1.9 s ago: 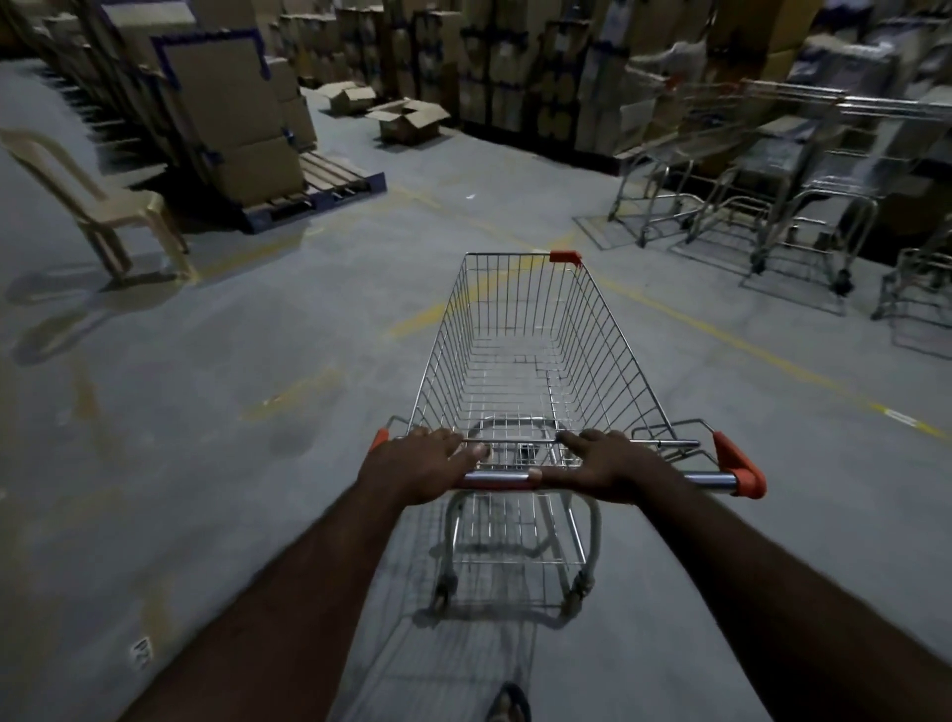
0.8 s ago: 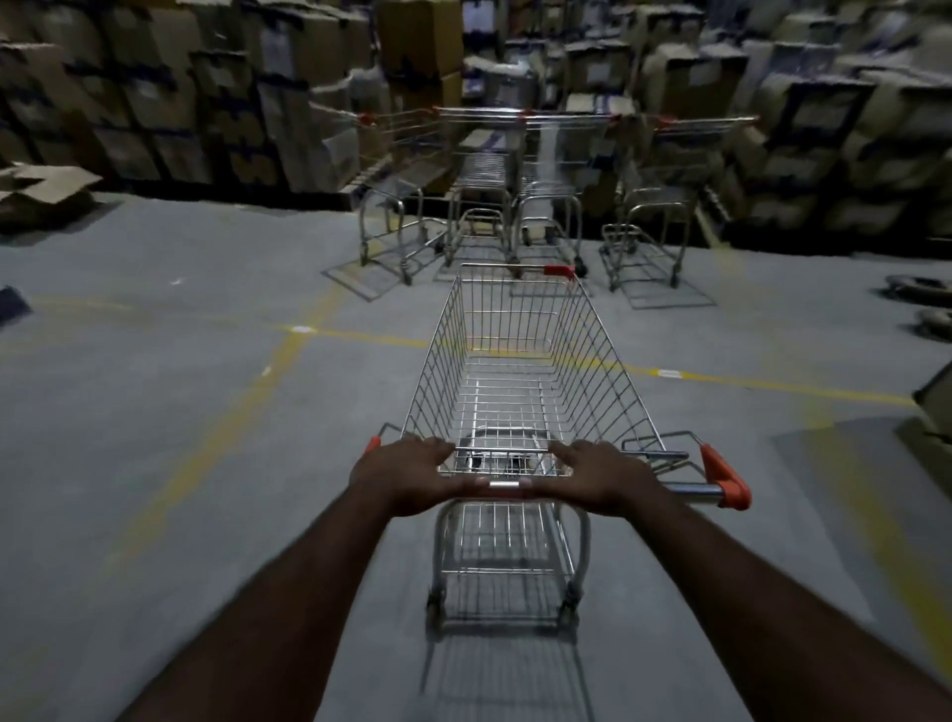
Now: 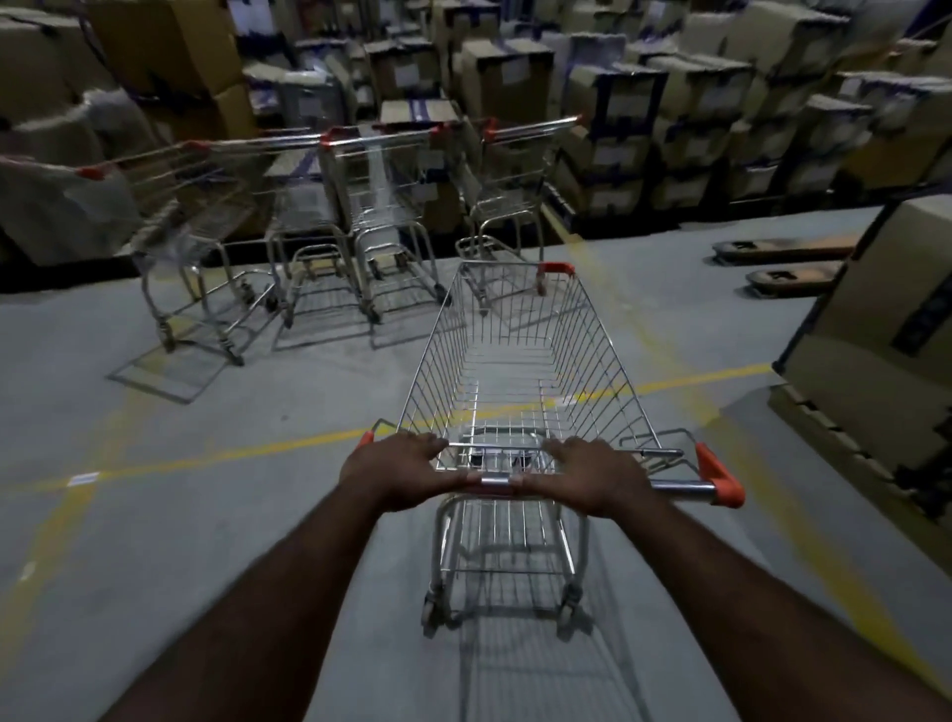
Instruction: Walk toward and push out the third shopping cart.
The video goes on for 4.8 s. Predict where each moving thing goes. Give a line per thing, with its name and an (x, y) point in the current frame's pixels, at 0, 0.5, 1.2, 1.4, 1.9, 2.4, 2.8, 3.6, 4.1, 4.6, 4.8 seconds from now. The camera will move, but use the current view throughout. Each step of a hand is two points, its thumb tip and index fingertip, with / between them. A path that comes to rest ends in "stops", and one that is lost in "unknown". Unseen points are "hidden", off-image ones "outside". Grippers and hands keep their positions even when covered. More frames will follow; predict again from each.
wire shopping cart with red corners: (510, 372) (558, 250) (570, 162) (581, 149) (599, 122) (604, 107) (609, 103) (622, 100) (626, 99) (618, 100) (618, 100)
left hand: (478, 470)/(449, 432) (531, 319)/(509, 311) (553, 210)/(540, 217) (563, 194)/(549, 199) (584, 161)/(571, 168) (593, 137)/(582, 148) (597, 133)/(585, 144) (604, 132)/(589, 144) (604, 129)/(589, 134) (539, 107)/(526, 103) (506, 92)/(489, 87)
right hand: (511, 480)/(541, 435) (553, 325)/(577, 323) (568, 213)/(588, 226) (577, 196)/(595, 206) (595, 164)/(608, 174) (602, 141)/(616, 153) (606, 137)/(619, 148) (611, 136)/(622, 145) (605, 127)/(612, 137) (551, 95)/(544, 105) (521, 87)/(512, 85)

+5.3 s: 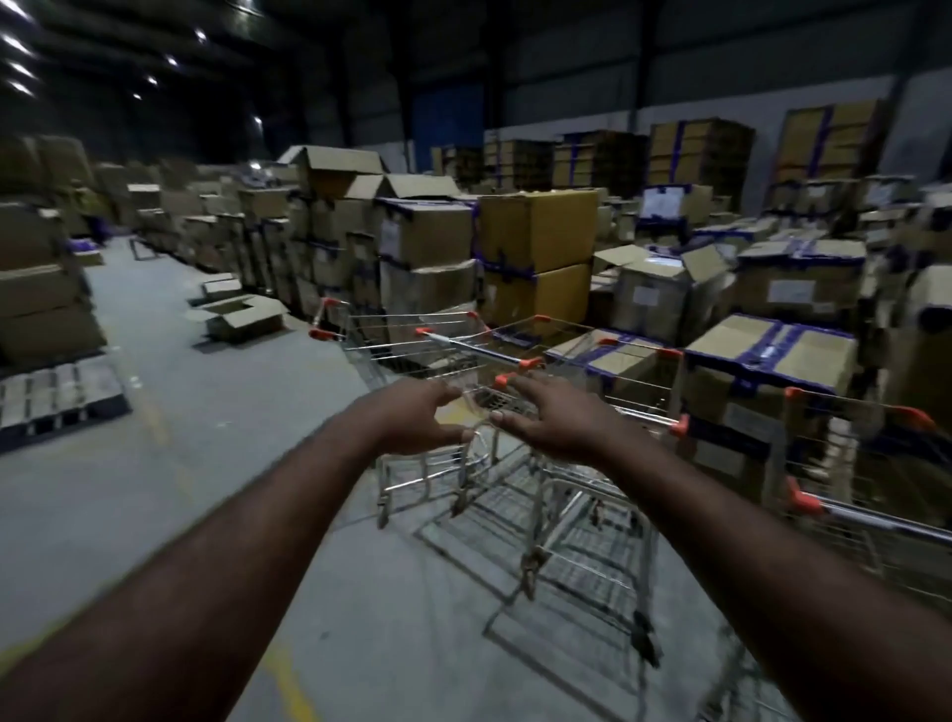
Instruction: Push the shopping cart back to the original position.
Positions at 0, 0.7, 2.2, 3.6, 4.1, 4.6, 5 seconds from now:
wire shopping cart with red corners: (405, 357) (405, 357) (405, 357) (392, 352) (382, 354) (368, 363) (356, 368)
left hand: (474, 434)/(461, 388) (280, 356)/(278, 319) (288, 303)/(298, 289) (301, 332)/(328, 322) (293, 331)/(312, 327) (275, 338)/(295, 334) (250, 350)/(275, 341)
right hand: (489, 412)/(504, 371) (285, 337)/(306, 312) (302, 312)/(327, 310) (306, 339)/(332, 334) (304, 348)/(329, 339) (295, 356)/(314, 352) (269, 366)/(291, 360)

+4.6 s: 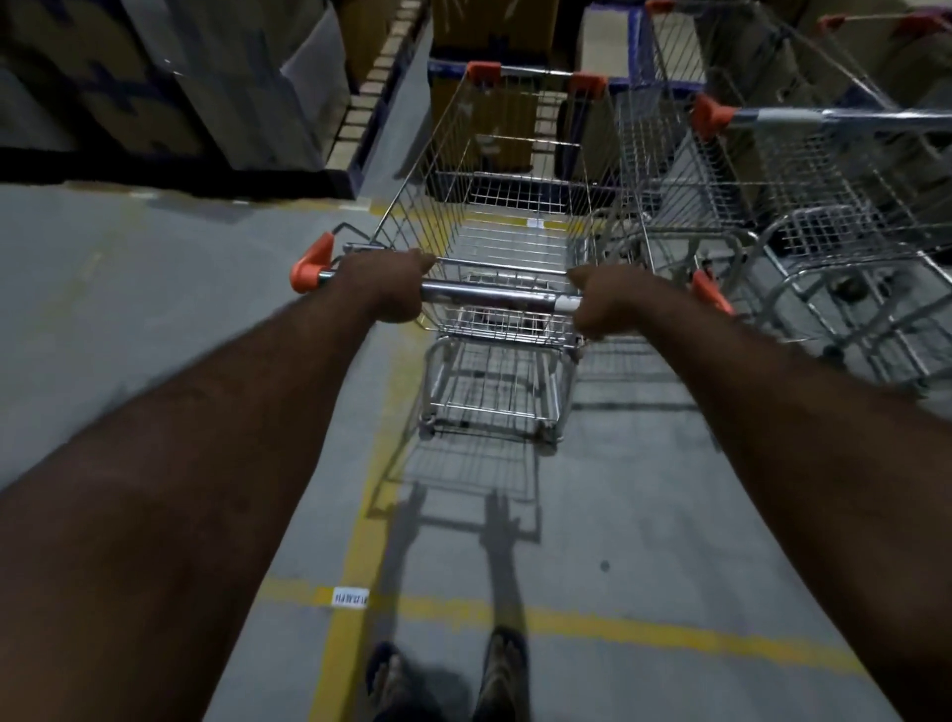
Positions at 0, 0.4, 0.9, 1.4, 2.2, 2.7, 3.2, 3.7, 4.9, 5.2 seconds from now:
wire shopping cart with red corners: (506, 231) (518, 254) (467, 319) (440, 357) (471, 392) (471, 411) (474, 409) (481, 404) (479, 383) (417, 323)
left hand: (404, 296)/(431, 254) (405, 375)/(432, 308) (366, 584)/(349, 451) outside/(282, 545) outside/(287, 661) outside outside outside outside outside
right hand: (590, 326)/(575, 283) (615, 401)/(594, 342) (558, 582)/(529, 465) (518, 720)/(493, 560) outside/(523, 712) outside outside outside outside outside

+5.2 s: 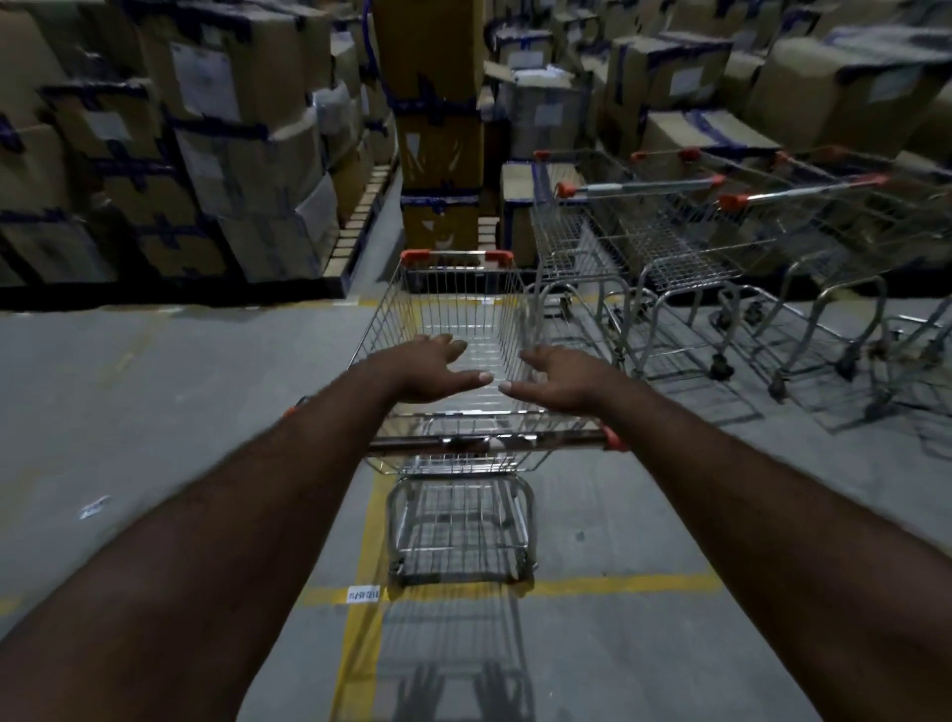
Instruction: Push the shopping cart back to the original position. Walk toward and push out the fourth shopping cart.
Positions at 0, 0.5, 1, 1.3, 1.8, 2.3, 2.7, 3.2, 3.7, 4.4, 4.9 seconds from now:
wire shopping cart with red corners: (577, 238) (577, 238) (577, 238) (577, 238) (577, 238) (575, 222) (564, 229) (557, 229) (551, 252) (571, 272) (595, 295)
left hand: (491, 378)/(462, 339) (707, 274)/(677, 229) (711, 180)/(691, 140) (691, 174)/(669, 144) (668, 168)/(641, 151) (640, 188)/(624, 172) (600, 205)/(596, 191) (589, 209)/(577, 189) (610, 236)/(592, 214) (643, 271)/(619, 246) (646, 318)/(632, 285)
right hand: (499, 385)/(523, 349) (699, 279)/(715, 238) (765, 185)/(783, 151) (731, 172)/(742, 144) (696, 166)/(696, 150) (664, 176)/(666, 163) (632, 201)/(632, 186) (623, 202)/(622, 181) (647, 227)/(640, 206) (694, 261)/(681, 240) (738, 307)/(722, 278)

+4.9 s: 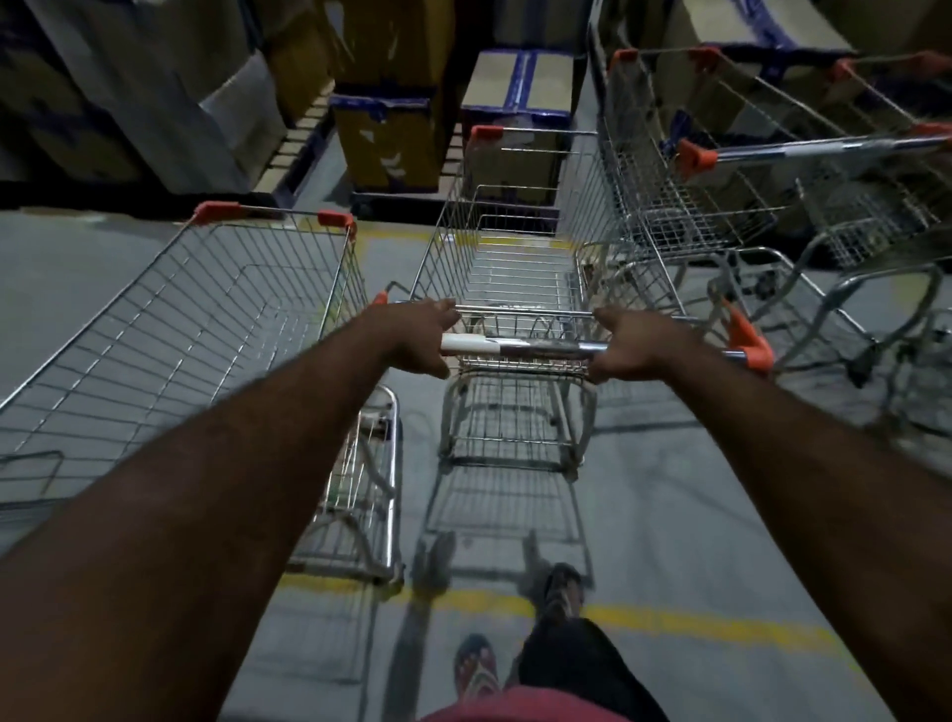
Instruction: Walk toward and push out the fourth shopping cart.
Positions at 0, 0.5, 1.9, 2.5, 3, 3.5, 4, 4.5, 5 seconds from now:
wire shopping cart with red corners: (521, 265) (523, 295) (522, 365) (518, 382) (520, 388) (525, 389) (523, 390) (468, 347) (468, 347)
left hand: (451, 372)/(459, 308) (402, 435)/(418, 396) (321, 616)/(330, 567) (289, 668)/(305, 622) (266, 689)/(288, 637) (284, 708)/(310, 629) outside/(377, 622) outside/(835, 567) outside
right hand: (592, 377)/(599, 312) (600, 470)/(610, 399) (597, 717)/(612, 575) outside/(608, 630) outside/(600, 653) outside/(603, 643) outside/(608, 635) outside outside

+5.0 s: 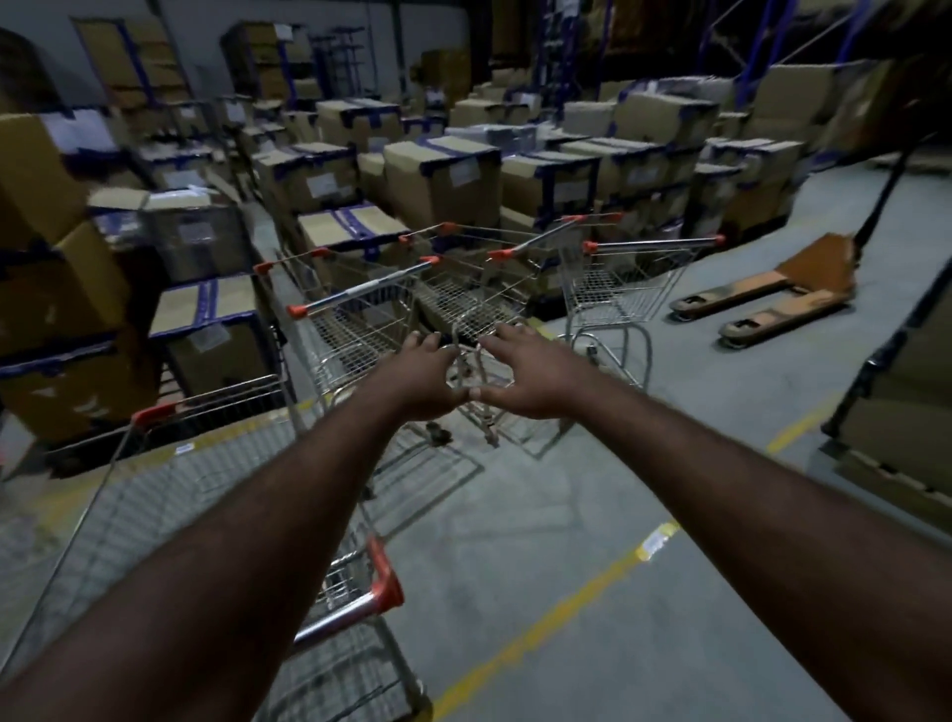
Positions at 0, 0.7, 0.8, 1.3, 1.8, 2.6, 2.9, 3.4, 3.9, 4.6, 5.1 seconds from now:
wire shopping cart with red corners: (350, 327) (350, 327) (350, 327) (350, 327) (335, 310) (358, 329) (363, 343) (382, 363) (424, 377) (452, 401) (442, 417)
left hand: (477, 390)/(461, 342) (470, 286)/(451, 255) (449, 286)/(426, 252) (387, 289)/(362, 264) (373, 307)/(346, 286) (382, 332)/(355, 311) (389, 348)/(365, 326) (412, 384)/(391, 354) (468, 421)/(441, 384) (445, 500)/(432, 464) (418, 534)/(400, 516)
right hand: (470, 389)/(481, 329) (470, 283)/(467, 251) (453, 277)/(449, 246) (410, 265)/(401, 246) (400, 289)/(385, 269) (436, 293)/(416, 284) (452, 308)/(432, 297) (490, 335)/(462, 319) (557, 373)/(521, 349) (600, 417)/(565, 389) (593, 444)/(559, 413)

